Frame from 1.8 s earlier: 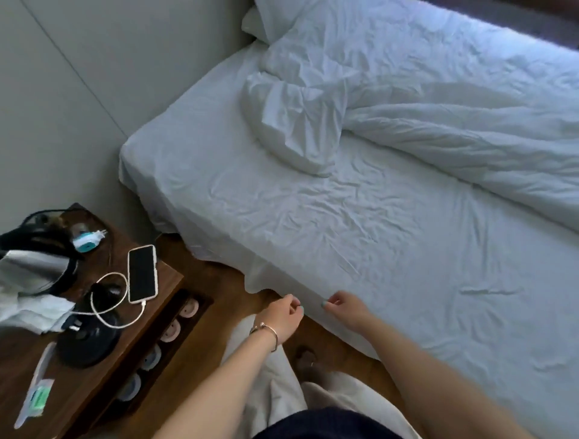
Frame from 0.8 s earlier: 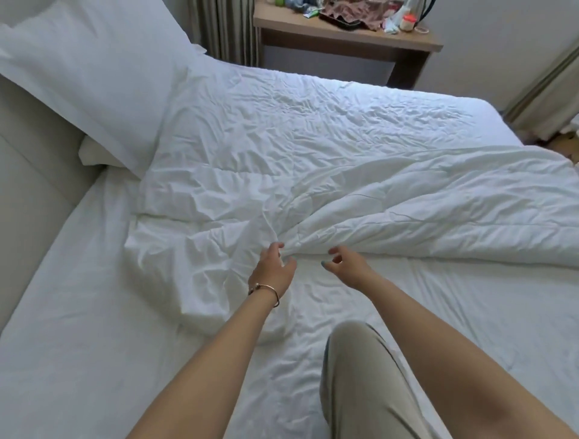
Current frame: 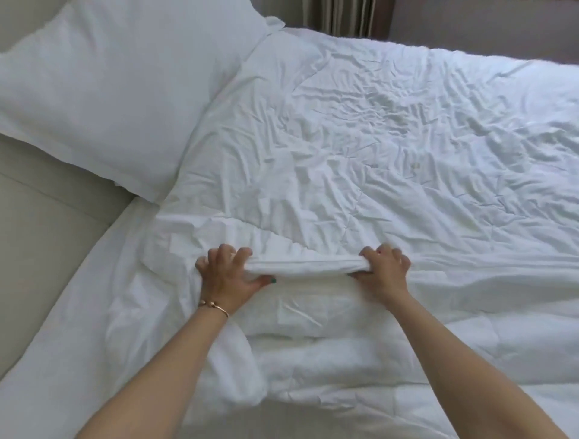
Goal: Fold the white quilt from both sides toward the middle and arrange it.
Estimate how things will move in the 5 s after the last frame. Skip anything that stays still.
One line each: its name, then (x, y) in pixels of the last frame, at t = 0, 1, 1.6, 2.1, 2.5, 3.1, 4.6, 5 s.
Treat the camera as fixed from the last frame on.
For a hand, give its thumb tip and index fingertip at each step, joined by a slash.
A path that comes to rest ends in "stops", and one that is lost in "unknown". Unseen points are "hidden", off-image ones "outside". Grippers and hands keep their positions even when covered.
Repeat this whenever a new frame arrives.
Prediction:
white quilt: (362, 326) (388, 253) (390, 263) (457, 299) (474, 295) (482, 279) (523, 286) outside
left hand: (275, 277)/(246, 257) (361, 208)/(358, 185) (358, 207)/(355, 185) (476, 237)/(482, 208) (477, 228)/(476, 202) (513, 212)/(504, 188) (500, 208)/(492, 189) outside
right hand: (349, 270)/(361, 258) (373, 212)/(384, 198) (370, 213)/(382, 196) (526, 255)/(535, 223) outside (553, 219)/(558, 202) (550, 214)/(550, 197) outside

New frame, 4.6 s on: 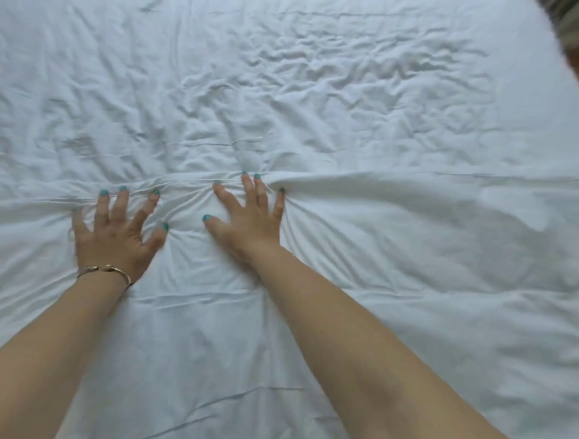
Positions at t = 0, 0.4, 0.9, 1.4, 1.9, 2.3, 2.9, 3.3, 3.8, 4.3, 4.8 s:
white quilt: (217, 326) (359, 339) (365, 338) (310, 367) (115, 339) (109, 366) (101, 366) (100, 361) (90, 375) outside outside
left hand: (160, 224)/(151, 195) (397, 179)/(394, 153) (397, 176)/(388, 139) (315, 260)/(307, 224) (57, 311)/(47, 260) (72, 302)/(58, 256) (66, 298)/(55, 254) (62, 296)/(56, 255) (69, 298)/(59, 255) outside outside
right hand: (207, 218)/(213, 188) (489, 201)/(477, 181) (468, 183)/(490, 164) (391, 241)/(399, 212) (129, 296)/(162, 259) (131, 288)/(161, 244) (141, 285)/(154, 248) (149, 286)/(162, 248) (151, 285)/(161, 248) outside outside

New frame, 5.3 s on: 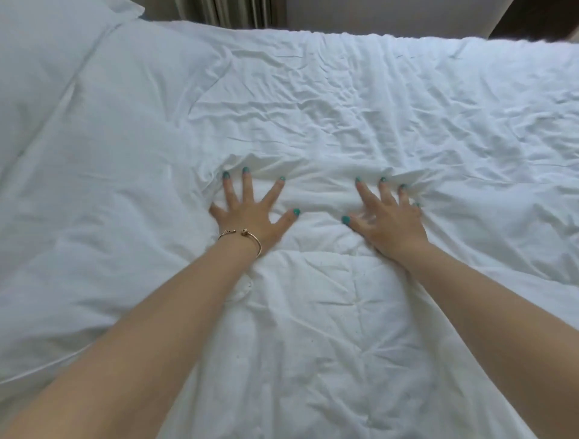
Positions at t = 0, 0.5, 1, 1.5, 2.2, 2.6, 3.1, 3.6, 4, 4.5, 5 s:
white quilt: (362, 317) (365, 315) (311, 372) (204, 290) (264, 266) (300, 297) (349, 335) (448, 424) (416, 427) (368, 389) (463, 431)
left hand: (295, 208)/(282, 176) (298, 208)/(283, 178) (123, 360)/(150, 268) (39, 109)/(33, 65) (158, 166)/(137, 122) (161, 149)/(143, 116) (234, 290)/(211, 235) (214, 430)/(207, 374) (74, 420)/(51, 359) (33, 358)/outside (17, 322)/(7, 259)
right hand: (345, 217)/(358, 183) (342, 213)/(351, 186) (183, 303)/(174, 203) (114, 62)/(150, 33) (259, 204)/(273, 170) (256, 206)/(272, 176) (305, 255)/(331, 208) (324, 403)/(331, 349) outside/(260, 373) (97, 379)/(107, 298) (129, 314)/(130, 230)

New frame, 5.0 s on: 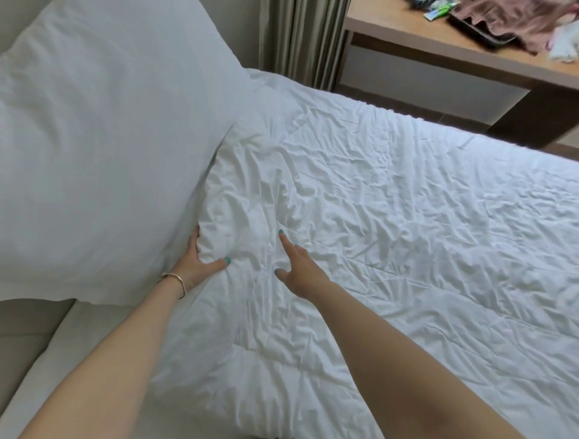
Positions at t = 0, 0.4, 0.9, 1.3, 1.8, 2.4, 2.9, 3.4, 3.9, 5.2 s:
white quilt: (416, 344) (437, 370) (567, 413) (573, 417) (517, 396) (478, 370) (496, 380) (494, 384) (504, 376) (523, 382)
left hand: (232, 261)/(200, 228) (319, 284)/(317, 233) (535, 353)/(502, 298) (496, 392)/(474, 353) (481, 383)/(485, 362) (512, 311)/(485, 281) (547, 293)/(564, 298) (496, 316)/(529, 301) (485, 338)/(485, 319) (559, 354)/(550, 314)
right hand: (276, 269)/(281, 230) (328, 266)/(340, 227) (535, 324)/(522, 299) (533, 385)/(525, 356) (504, 370)/(509, 347) (516, 356)/(490, 342) (515, 362)/(495, 350) (493, 383)/(523, 353) (516, 402)/(548, 378) (528, 408)/(539, 389)

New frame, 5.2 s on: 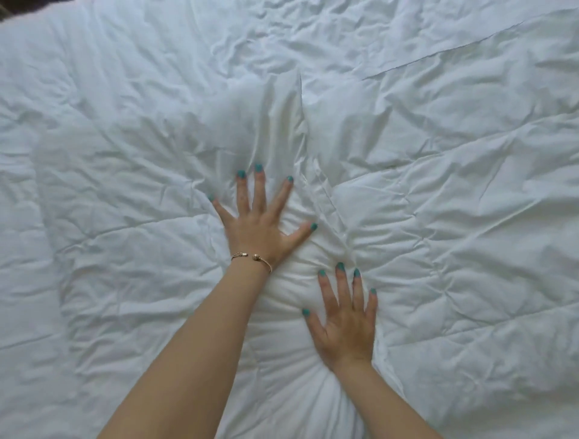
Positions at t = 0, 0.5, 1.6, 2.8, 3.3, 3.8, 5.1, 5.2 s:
white quilt: (344, 253) (325, 244) (356, 307) (336, 220) (336, 220) (336, 220) outside outside
left hand: (312, 221)/(285, 175) (315, 211)/(299, 174) (316, 433)/(293, 388) (475, 409)/(425, 375) outside outside outside outside
right hand: (308, 305)/(324, 270) (313, 287)/(326, 259) (341, 433)/(347, 380) (552, 436)/(550, 401) outside outside outside outside

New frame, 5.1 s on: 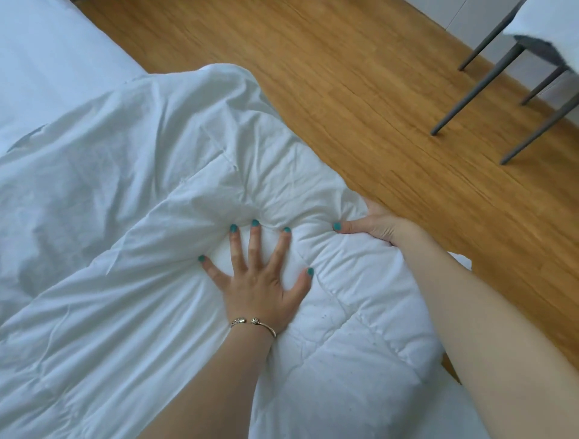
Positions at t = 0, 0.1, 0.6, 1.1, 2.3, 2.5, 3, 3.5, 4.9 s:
white quilt: (181, 281) (187, 286) outside hidden outside outside outside outside hidden
left hand: (306, 268)/(284, 233) (306, 267)/(283, 232) (134, 351)/(115, 293) outside outside outside outside outside unknown
right hand: (328, 225)/(339, 195) (335, 224)/(353, 171) (237, 277)/(256, 106) unknown

